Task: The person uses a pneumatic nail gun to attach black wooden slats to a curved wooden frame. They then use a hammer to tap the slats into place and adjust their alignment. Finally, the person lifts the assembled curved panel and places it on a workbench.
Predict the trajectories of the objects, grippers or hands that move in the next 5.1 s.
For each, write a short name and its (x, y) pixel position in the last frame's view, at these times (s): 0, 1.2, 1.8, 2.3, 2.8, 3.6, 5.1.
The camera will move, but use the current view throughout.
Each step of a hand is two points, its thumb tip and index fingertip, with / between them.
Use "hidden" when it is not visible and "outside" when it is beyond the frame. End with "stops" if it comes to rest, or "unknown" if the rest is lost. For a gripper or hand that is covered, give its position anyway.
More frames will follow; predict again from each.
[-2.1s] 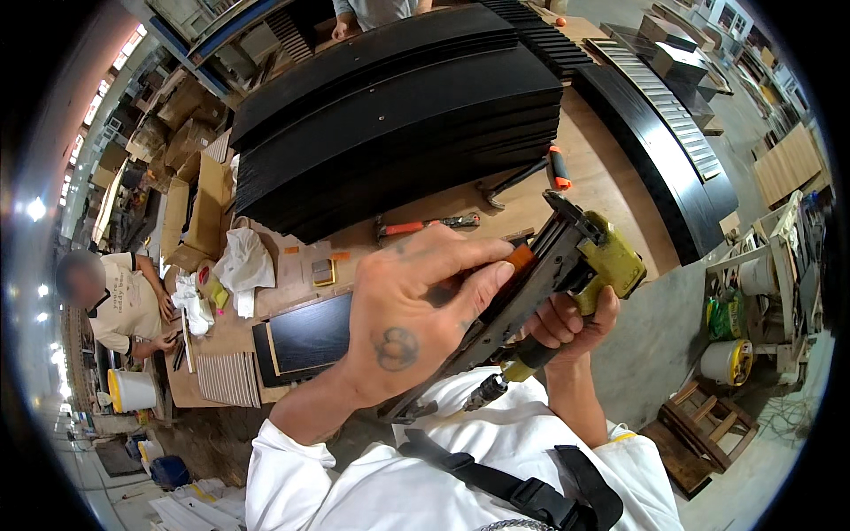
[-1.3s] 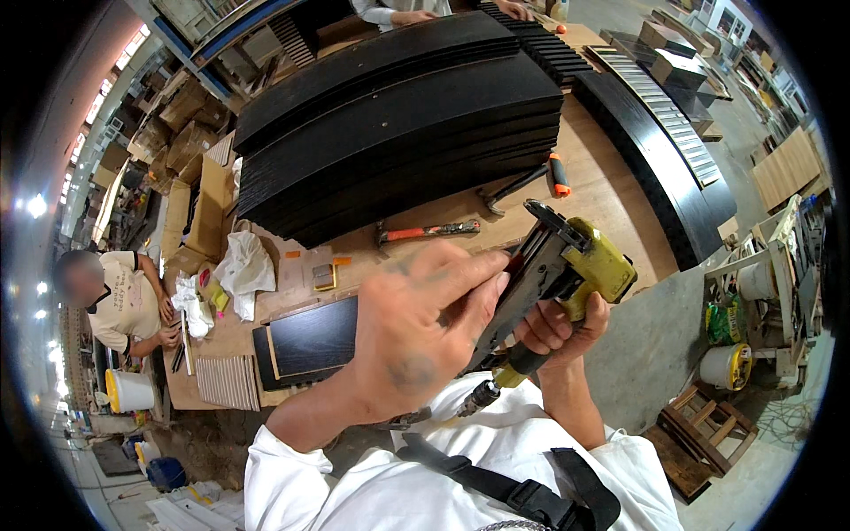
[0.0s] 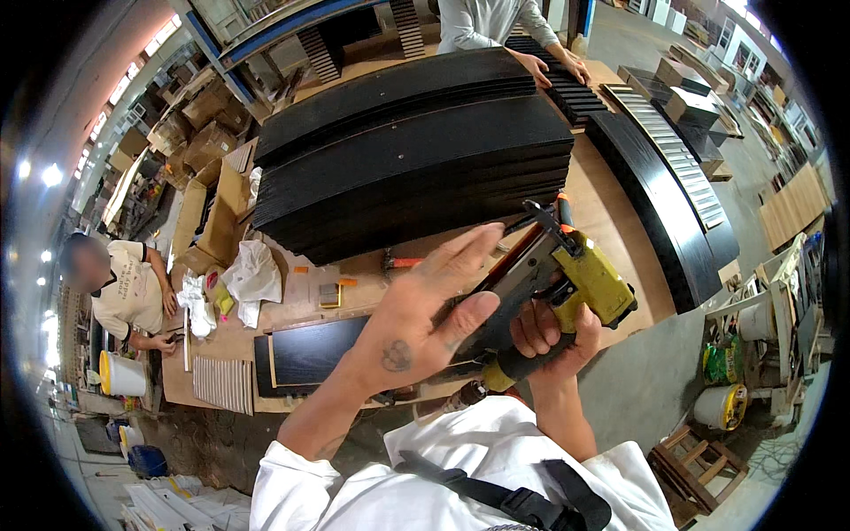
yellow pneumatic nail gun: (555, 289) (571, 287) (582, 288) (573, 288) (566, 302) (585, 332) (541, 288)
orange strip of nails: (510, 258) (530, 237) (562, 236) hidden hidden hidden hidden
left hand: (493, 308)/(493, 238) (506, 312)/(476, 269) (553, 353)/(531, 234) (570, 348)/(547, 227) (298, 322)/(369, 273) (500, 317)/(502, 290) (505, 325)/(500, 293)
right hand: (590, 308)/(549, 275) (604, 310)/(565, 270) (614, 319)/(577, 272) (606, 316)/(560, 292) (582, 322)/(545, 305) (578, 344)/(581, 310) (534, 294)/(539, 276)

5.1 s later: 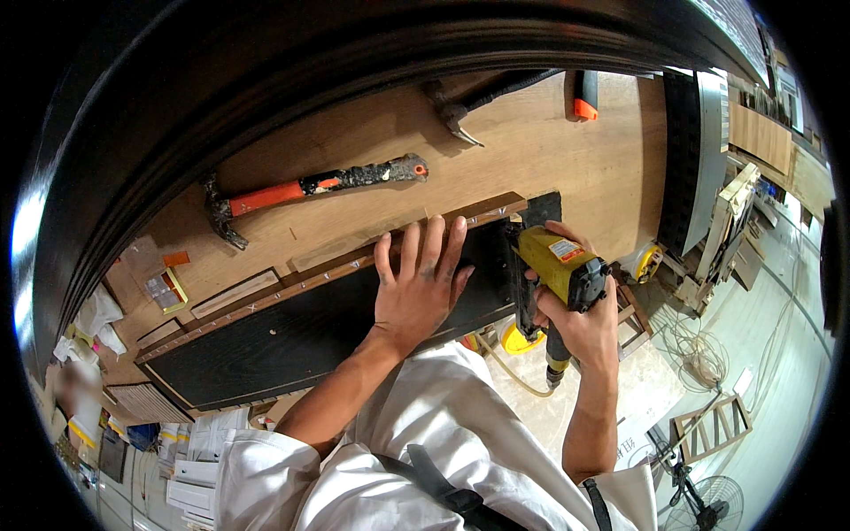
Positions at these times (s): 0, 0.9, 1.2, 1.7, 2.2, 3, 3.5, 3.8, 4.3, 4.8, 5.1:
yellow pneumatic nail gun: (554, 276) (531, 285) (505, 301) (500, 296) (477, 305) (440, 320) (411, 329) (408, 330) (383, 340) (356, 348) (351, 350)
left hand: (463, 272)/(458, 224) (467, 272)/(452, 223) (324, 295)/(287, 271) (326, 293)/(291, 274) (327, 292)/(293, 271) (333, 293)/(299, 271) (335, 293)/(300, 271) (337, 291)/(303, 270) (338, 290)/(304, 268) (256, 312)/(234, 298) (256, 312)/(234, 299)
right hand: (542, 292)/(547, 234) (516, 305)/(524, 247) (496, 323)/(502, 257) (484, 319)/(492, 258) (469, 325)/(471, 258) (425, 341)/(433, 274) (395, 352)/(405, 287) (391, 354)/(399, 287) (371, 363)/(374, 295) (347, 372)/(348, 305) (341, 373)/(341, 308)

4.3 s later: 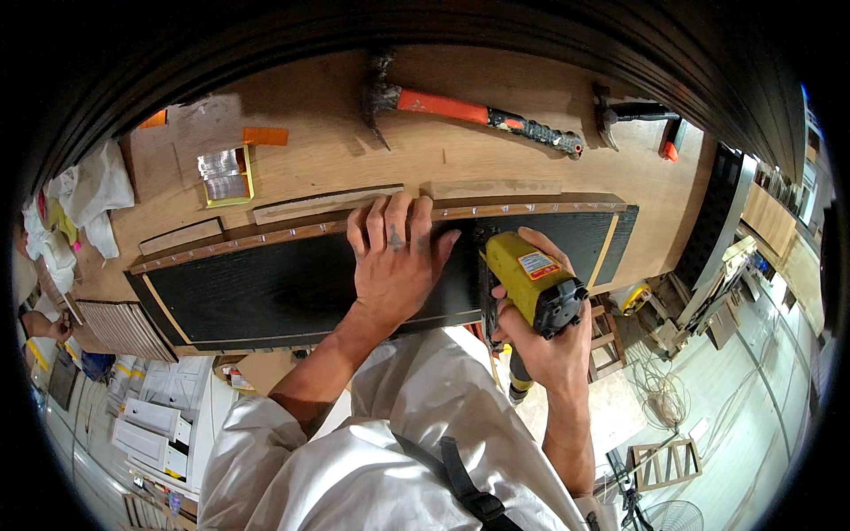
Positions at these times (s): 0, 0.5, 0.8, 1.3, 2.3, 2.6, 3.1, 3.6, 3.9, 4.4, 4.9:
yellow pneumatic nail gun: (526, 288) (496, 292) (493, 293) (459, 296) (493, 389) (420, 380) (374, 312) (369, 313) (339, 318) (330, 319) (295, 321)
left hand: (447, 234)/(431, 198) (339, 236)/(313, 212) (339, 235)/(314, 213) (342, 234)/(319, 210) (199, 243)/(169, 225) (175, 246)/(161, 237) (168, 255)/(160, 244) stops
right hand: (510, 311)/(521, 243) (481, 318)/(493, 246) (475, 318)/(488, 247) (441, 324)/(453, 248) (475, 398)/(503, 354) (407, 390)/(427, 334) (358, 334)/(377, 253) (351, 334)/(376, 255) (322, 337)/(345, 260) (314, 341)/(337, 260) (284, 339)/(299, 261)

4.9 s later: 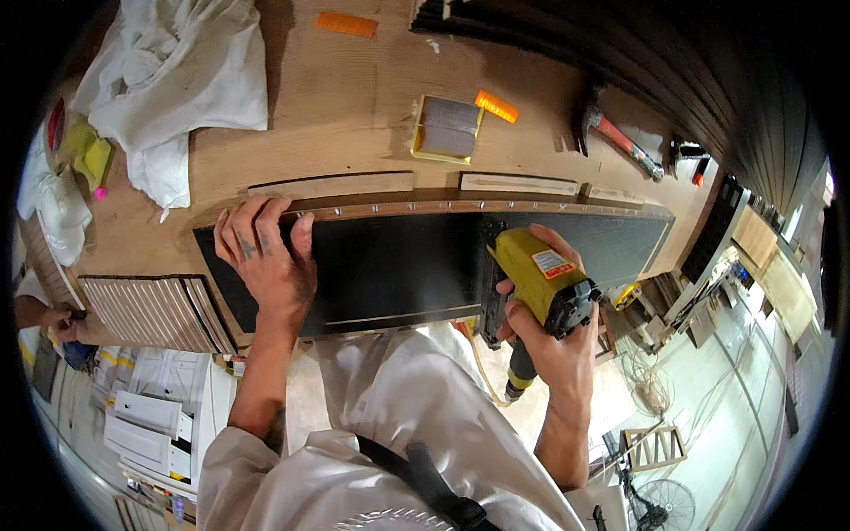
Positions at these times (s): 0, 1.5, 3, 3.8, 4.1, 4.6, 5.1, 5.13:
yellow pneumatic nail gun: (535, 285) (505, 291) (446, 294) (403, 293) (374, 297) (367, 299) (328, 300) (327, 300)
left hand: (303, 214)/(281, 199) (314, 215)/(289, 197) (298, 253)/(239, 210) (302, 253)/(241, 207) (306, 253)/(245, 207) (309, 253)/(244, 207) stops
right hand: (520, 304)/(537, 231) (492, 312)/(511, 237) (433, 321)/(443, 239) (384, 334)/(394, 247) (365, 335)/(364, 247) (361, 327)/(352, 240) (319, 340)/(317, 249) (318, 340)/(317, 249)

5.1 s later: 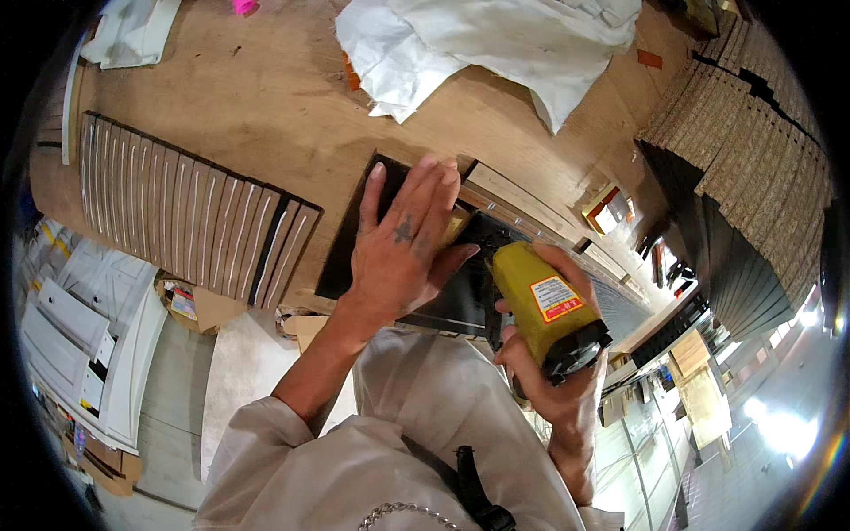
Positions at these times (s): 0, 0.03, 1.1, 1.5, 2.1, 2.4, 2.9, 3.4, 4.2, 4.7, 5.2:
yellow pneumatic nail gun: (542, 309) (542, 309) (582, 370) (562, 408) (623, 412) (651, 392) (637, 369) (632, 362) stops
left hand: (461, 247)/(452, 169) (461, 248)/(452, 169) (461, 231)/(464, 179) (494, 209)/(460, 155) (631, 331)/(638, 320) (606, 344)/(612, 336) (605, 334)/(596, 335) (607, 334)/(600, 333) (608, 331)/(572, 329) (615, 325)/(572, 321) (616, 327)/(573, 322)
right hand: (514, 341)/(535, 260) (514, 341)/(534, 260) (568, 385)/(594, 337) (554, 414)/(576, 397) (615, 414)/(635, 403) (644, 396)/(662, 379) (632, 373)/(635, 359) (628, 367)/(627, 350) stops

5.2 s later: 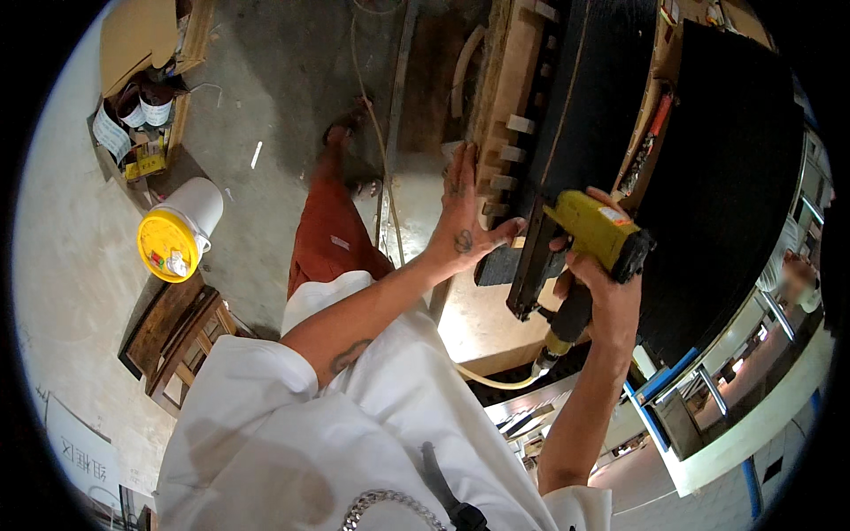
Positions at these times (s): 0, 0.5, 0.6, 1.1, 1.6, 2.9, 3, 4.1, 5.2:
yellow pneumatic nail gun: (582, 246) (588, 232) (597, 220) (602, 210) (613, 181) (638, 110) (638, 110) (651, 65) (660, 21)
left hand: (522, 226)/(469, 144) (521, 228)/(468, 146) (520, 229)/(467, 146) (524, 231)/(469, 147) (522, 232)/(469, 149) (563, 113)/(489, 37) (563, 113)/(489, 38) (561, 118)/(491, 38) (585, 15)/outside
right hand: (571, 256)/(588, 200) (576, 237)/(593, 182) (585, 227)/(599, 172) (587, 215)/(600, 162) (604, 185)/(610, 132) (630, 110)/(628, 72) (629, 111)/(627, 73) (642, 59)/(637, 34) (658, 16)/outside

